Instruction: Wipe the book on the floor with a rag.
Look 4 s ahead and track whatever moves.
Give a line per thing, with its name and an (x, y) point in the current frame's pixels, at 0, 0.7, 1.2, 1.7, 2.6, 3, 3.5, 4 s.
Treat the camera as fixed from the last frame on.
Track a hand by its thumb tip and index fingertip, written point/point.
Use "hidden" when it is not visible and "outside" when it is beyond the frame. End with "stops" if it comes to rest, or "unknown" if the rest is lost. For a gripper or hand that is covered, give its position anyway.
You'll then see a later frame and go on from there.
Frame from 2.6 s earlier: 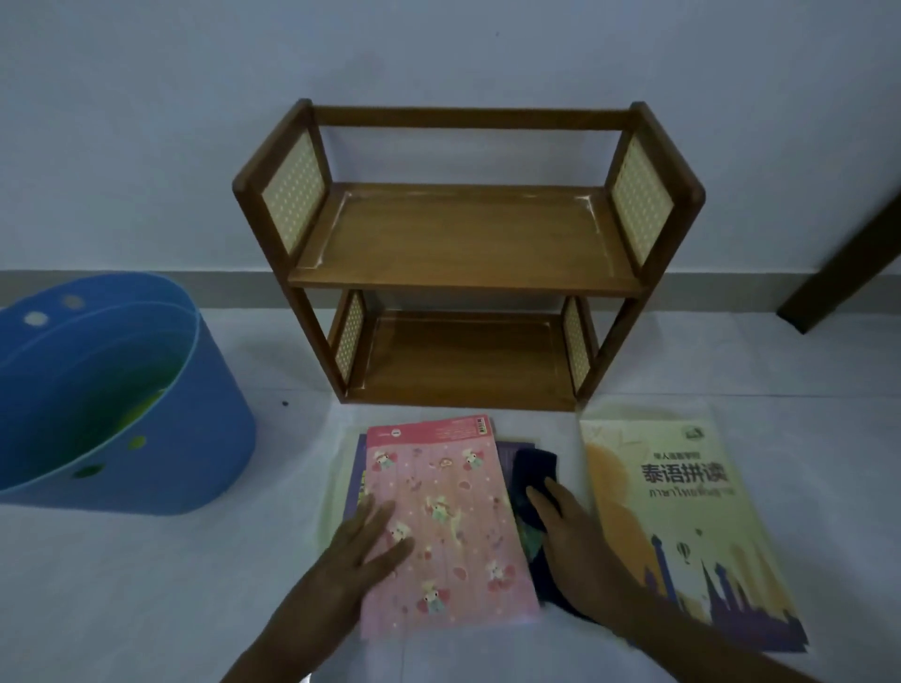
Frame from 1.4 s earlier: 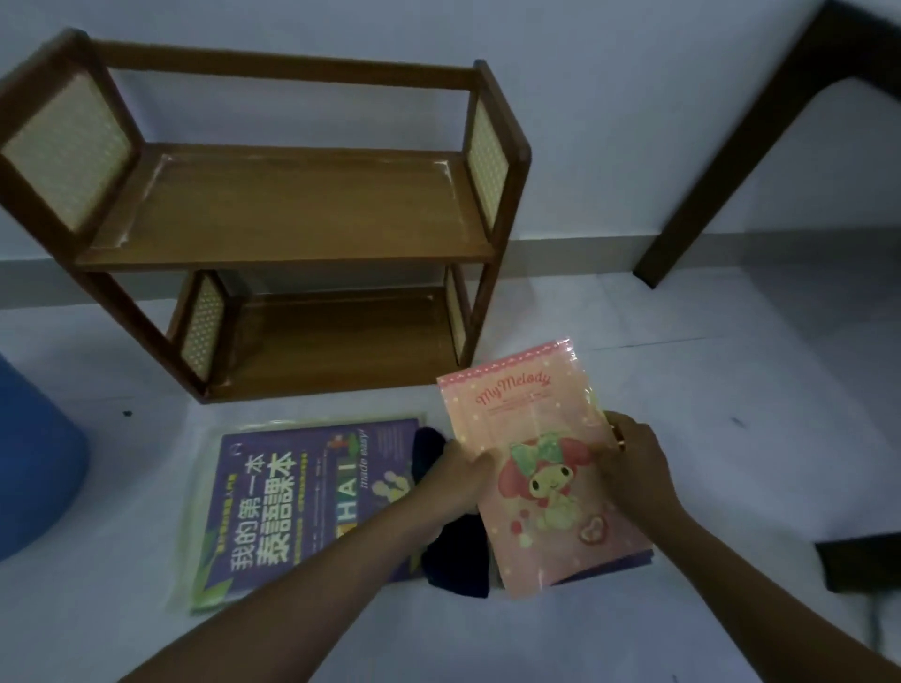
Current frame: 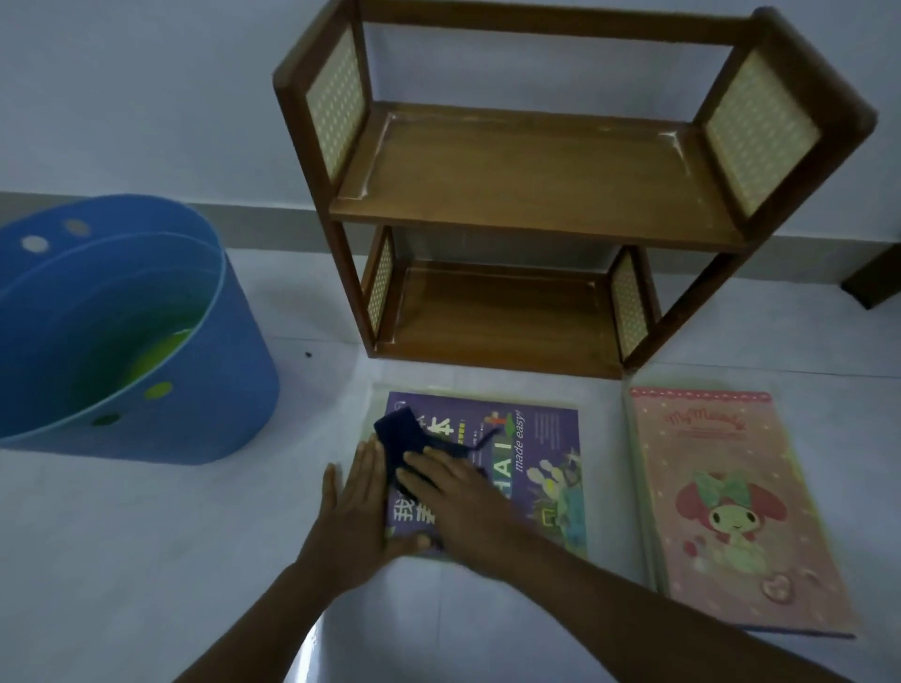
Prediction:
purple Thai textbook in plastic sleeve: (486, 472) (476, 484) (486, 483) (462, 481) (464, 474) (448, 484) (442, 478) (441, 489)
dark navy rag: (422, 453) (563, 438) (603, 472) (568, 474) (591, 498) (573, 465) (404, 499) (480, 450)
left hand: (429, 533)/(389, 454) (429, 559)/(379, 466) (466, 587)/(450, 492) (432, 536)/(430, 474) (381, 462)/(381, 486) (403, 514)/(384, 432) (400, 561)/(384, 438) (405, 564)/(382, 438)
right hand: (425, 511)/(404, 465) (542, 514)/(544, 448) (593, 489)/(608, 444) (569, 483)/(571, 443) (511, 438)/(521, 406) (566, 485)/(569, 436) (435, 537)/(399, 515) (469, 460)/(465, 409)

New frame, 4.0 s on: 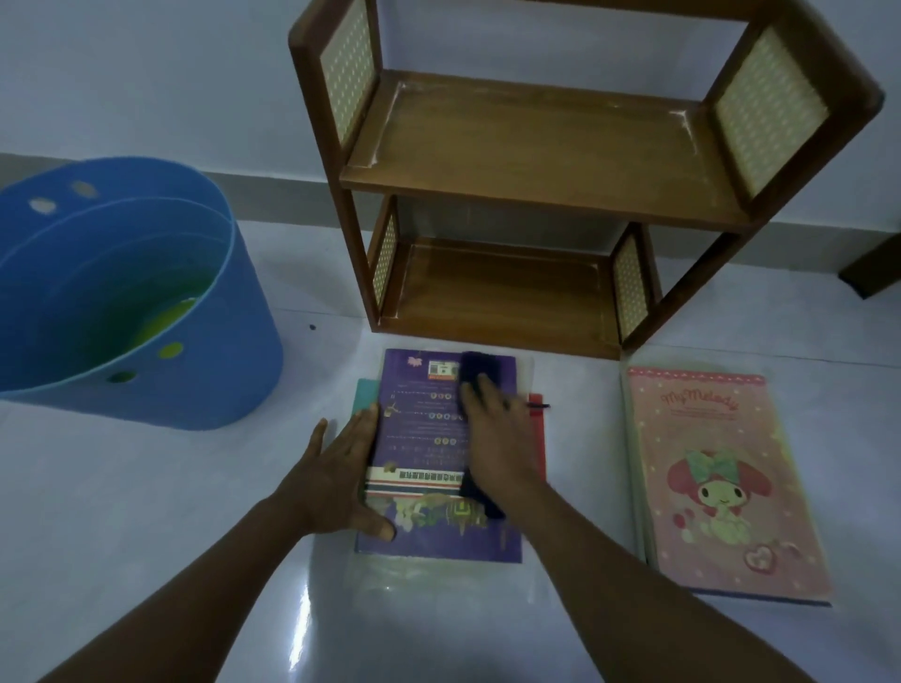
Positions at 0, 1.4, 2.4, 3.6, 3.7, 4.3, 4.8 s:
purple Thai textbook in plastic sleeve: (442, 453) (473, 438) (521, 372) (735, 475) stops
teal and red Thailand book: (363, 397) (363, 397) (363, 397) (462, 450) (451, 448) stops
dark navy rag: (481, 415) (616, 517) (616, 517) (571, 428) (532, 412) (404, 464) (580, 461)
left hand: (404, 525)/(384, 406) (434, 494)/(447, 461) (462, 383)/(460, 358) (411, 521)/(380, 404) (396, 523)/(372, 401) (397, 524)/(370, 401) (447, 507)/(432, 466)
right hand: (468, 430)/(465, 380) (565, 486)/(551, 433) (637, 360)/(627, 345) (570, 457)/(573, 411) (522, 453)/(528, 403) (406, 501)/(382, 467) (589, 511)/(587, 454)

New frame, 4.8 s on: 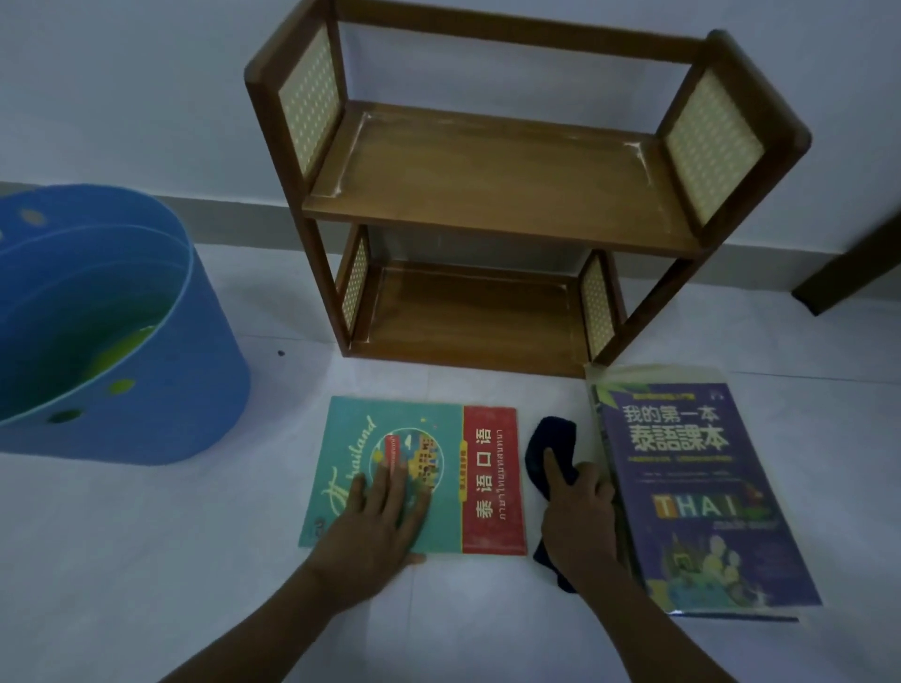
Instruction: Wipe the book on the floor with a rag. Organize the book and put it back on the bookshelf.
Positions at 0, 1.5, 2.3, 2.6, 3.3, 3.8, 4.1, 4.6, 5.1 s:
purple Thai textbook in plastic sleeve: (700, 491) (700, 491) (700, 491) (700, 491) (700, 491) (700, 491) (700, 491) (700, 491) (679, 424)
teal and red Thailand book: (418, 476) (427, 498) (431, 498) (435, 500) (435, 401) (559, 431) (744, 493) (708, 494) (779, 506)
dark navy rag: (550, 486) (384, 489) (536, 441) (549, 454) stops
left hand: (418, 539)/(403, 495) (365, 500)/(357, 435) (358, 522)/(321, 486) (363, 549)/(337, 509) (349, 416)/(356, 390) (475, 390)/(478, 398) (663, 461)/(677, 471) (669, 466)/(634, 459) (715, 492)/(717, 435)
right hand: (563, 536)/(560, 477) (420, 513)/(391, 482) (517, 503)/(515, 471) (493, 516)/(507, 521) (533, 409)/(513, 390) (633, 382)/(628, 371) (801, 440)/(785, 431) (754, 467)/(753, 469) (811, 513)/(810, 474)

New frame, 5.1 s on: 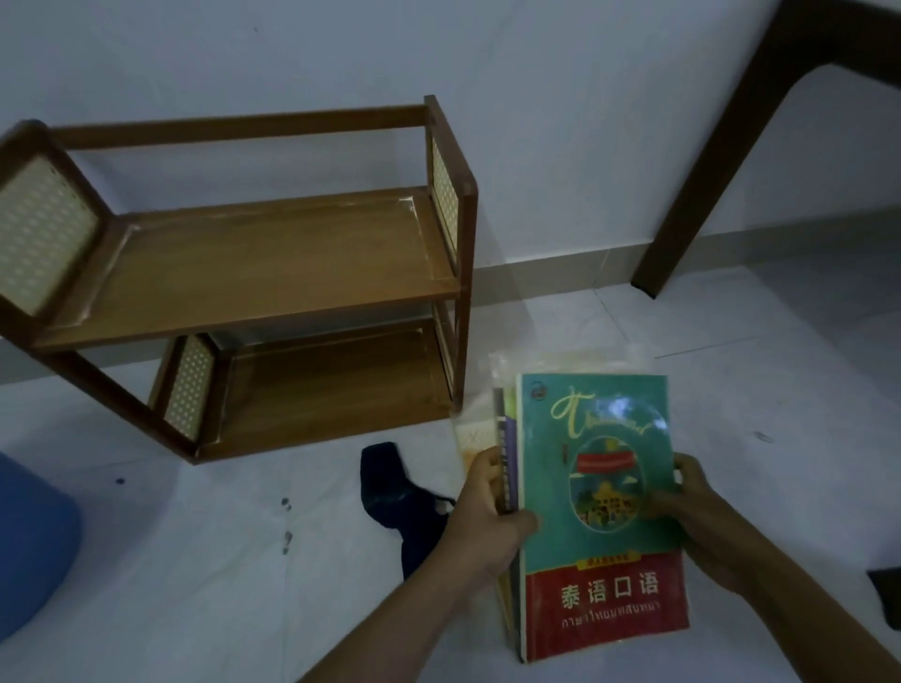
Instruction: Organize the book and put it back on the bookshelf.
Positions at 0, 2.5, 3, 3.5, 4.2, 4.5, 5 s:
purple Thai textbook in plastic sleeve: (510, 451) (247, 544) (209, 360) (264, 317) (265, 300) stops
teal and red Thailand book: (601, 510) (256, 591) (236, 222) (265, 241) (264, 228) stops
cream and orange Thai phonics books: (479, 434) (479, 434) (479, 434) (479, 434) (479, 434) (479, 434) (559, 524)
right hand: (625, 510)/(638, 464) (357, 560)/(335, 557) (332, 237)/(329, 186) (337, 253)/(346, 227) (365, 298)/(378, 222) (536, 453)/(538, 410) (582, 492)/(586, 495)

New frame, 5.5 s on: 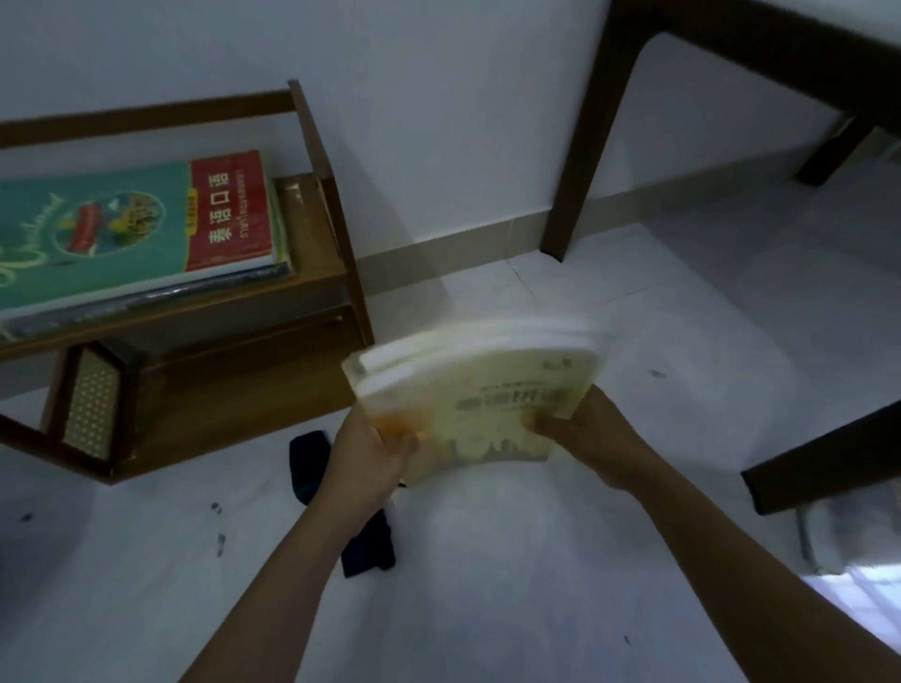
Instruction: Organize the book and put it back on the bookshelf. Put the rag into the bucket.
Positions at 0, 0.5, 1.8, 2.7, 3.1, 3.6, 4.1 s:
cream and orange Thai phonics books: (476, 401) (478, 415) (71, 583) (167, 421) (200, 393) (219, 377) (224, 378)
dark navy rag: (345, 514) (345, 514) (345, 514) (345, 514) (345, 514) (345, 514) (327, 506)
left hand: (419, 427)/(412, 404) (460, 396)/(457, 321) (10, 627)/(19, 598) (119, 459)/(120, 461) (170, 462)/(136, 427) (158, 450)/(124, 412) (192, 516)/(164, 496)
right hand: (523, 422)/(518, 390) (508, 437)/(508, 415) (279, 528)/(267, 486) (306, 404)/(306, 385) (314, 383)/(320, 374) (317, 398)/(325, 353) (306, 505)/(341, 493)

